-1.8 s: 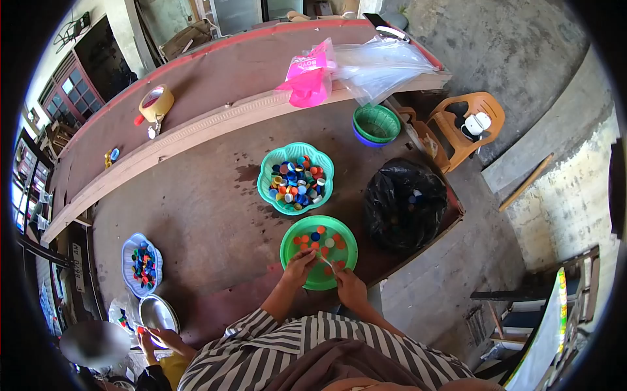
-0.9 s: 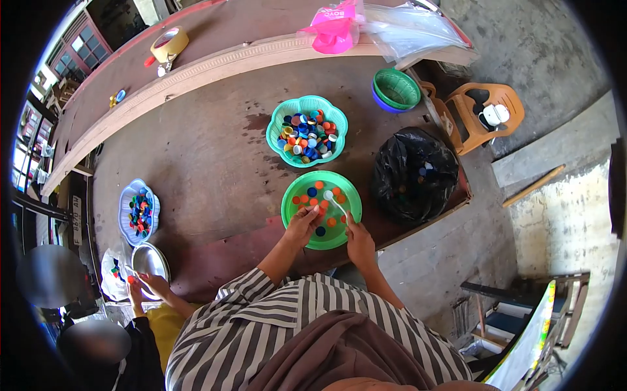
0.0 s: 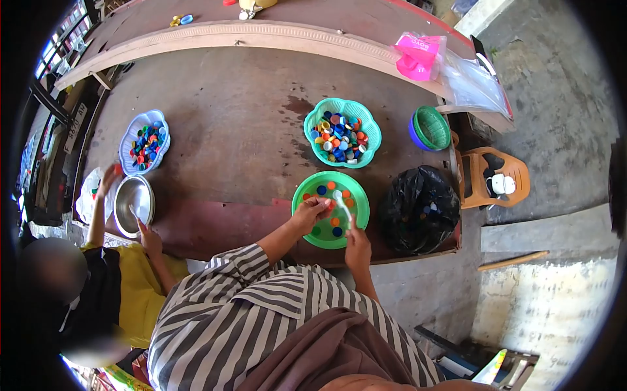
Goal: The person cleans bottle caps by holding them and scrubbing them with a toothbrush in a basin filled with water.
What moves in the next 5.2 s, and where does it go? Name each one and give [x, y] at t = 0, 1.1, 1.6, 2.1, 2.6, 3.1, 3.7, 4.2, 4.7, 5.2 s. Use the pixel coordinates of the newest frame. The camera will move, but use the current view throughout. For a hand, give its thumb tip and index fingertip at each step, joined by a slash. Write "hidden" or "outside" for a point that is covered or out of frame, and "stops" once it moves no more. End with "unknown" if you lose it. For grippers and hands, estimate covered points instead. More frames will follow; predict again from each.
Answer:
white and green toothbrush: [346, 208] [336, 217] [341, 217] [343, 220] [342, 218] [336, 217] [334, 217] [341, 213] [351, 209] [346, 212]
right hand: [348, 235]/[351, 217] [340, 242]/[342, 222] [341, 238]/[347, 218] [345, 242]/[349, 223] [344, 242]/[349, 223] [343, 242]/[344, 223] [342, 238]/[343, 221] [352, 231]/[353, 219] [357, 223]/[358, 217] [353, 224]/[354, 220]

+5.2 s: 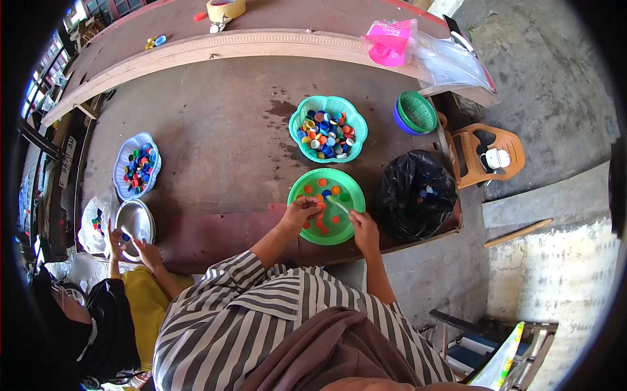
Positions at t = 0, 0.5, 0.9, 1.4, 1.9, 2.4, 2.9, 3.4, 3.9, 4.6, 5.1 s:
white and green toothbrush: [341, 206] [331, 212] [345, 206] [344, 210] [332, 210] [332, 213] [328, 214] [349, 208] [349, 213] [346, 217] [348, 212]
pale translucent bottle cap: [318, 204] [314, 205] [314, 202] [313, 203] [311, 203] [313, 204] [310, 204] [316, 189] hidden hidden hidden
dark green bottle cap: [344, 197] [344, 197] [344, 197] [344, 197] [344, 197] [344, 197] [344, 197] [344, 197] [344, 197] [338, 209] [334, 217]
left hand: [319, 207]/[319, 202] [318, 208]/[318, 203] [318, 206]/[317, 202] [317, 205]/[316, 202] [316, 209]/[315, 203] [316, 207]/[316, 203] [316, 206]/[316, 204] [319, 189]/[320, 187] [318, 183]/[318, 173] [317, 201]/[320, 194] [327, 211]/[325, 200]

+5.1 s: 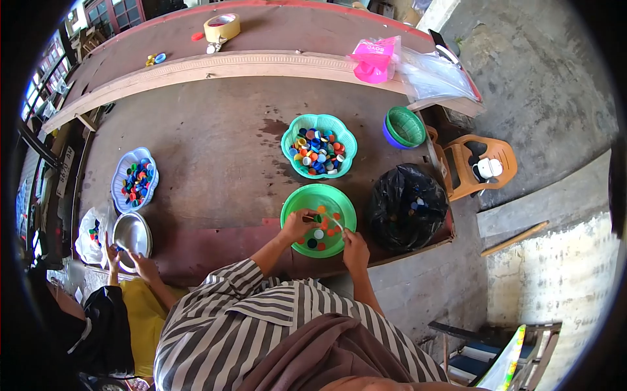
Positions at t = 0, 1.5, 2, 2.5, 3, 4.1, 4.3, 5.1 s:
white and green toothbrush: [339, 225] [324, 224] [325, 221] [335, 217] [337, 217] [336, 217] [333, 219] [330, 222]
dark green bottle cap: [316, 218] [302, 213] [301, 213] [309, 215] [312, 211] [313, 211] [313, 210] [316, 204]

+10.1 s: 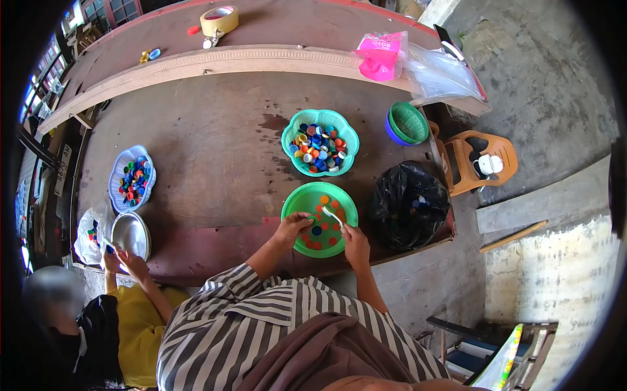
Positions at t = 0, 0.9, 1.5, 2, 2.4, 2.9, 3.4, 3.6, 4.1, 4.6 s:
white and green toothbrush: [336, 218] [321, 226] [329, 222] [324, 222] [335, 217] [328, 216] [324, 223] [343, 216] [349, 228] [342, 229]
dark green bottle cap: [311, 220] [306, 219] [311, 219] [309, 216] [307, 216] [312, 215] [307, 218] [311, 200] hidden hidden
left hand: [310, 220]/[310, 216] [312, 224]/[312, 217] [308, 217]/[309, 214] [309, 220]/[310, 213] [307, 215]/[307, 213] [312, 219]/[312, 214] [310, 217]/[309, 214] [316, 204]/[316, 200] [313, 210]/[310, 202] [310, 226]/[308, 220]
right hand: [343, 230]/[345, 225] [333, 236]/[332, 230] [336, 233]/[338, 228] [334, 234]/[335, 228] [338, 229]/[340, 224] [337, 227]/[339, 223] [336, 231]/[336, 227] [351, 229]/[352, 225] [357, 241]/[357, 236] [350, 240]/[351, 236]

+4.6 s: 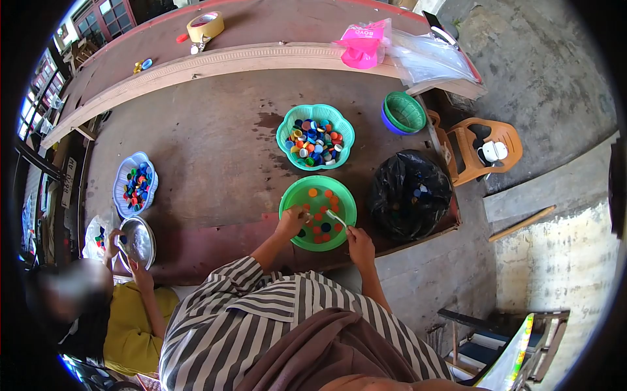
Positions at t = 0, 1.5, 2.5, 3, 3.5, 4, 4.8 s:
white and green toothbrush: [340, 221] [330, 212] [332, 212] [333, 214] [329, 213] [323, 218] [331, 213]
left hand: [308, 220]/[306, 214] [305, 209]/[312, 207] [310, 212]/[309, 207] [310, 213]/[309, 206] [309, 211]/[309, 207] [308, 209]/[309, 204] [305, 206]/[311, 207]
right hand: [348, 232]/[350, 228] [339, 229]/[339, 220] [339, 223]/[340, 217] [340, 225]/[342, 219] [335, 226]/[336, 220] [333, 228]/[333, 222] [338, 232]/[339, 215]

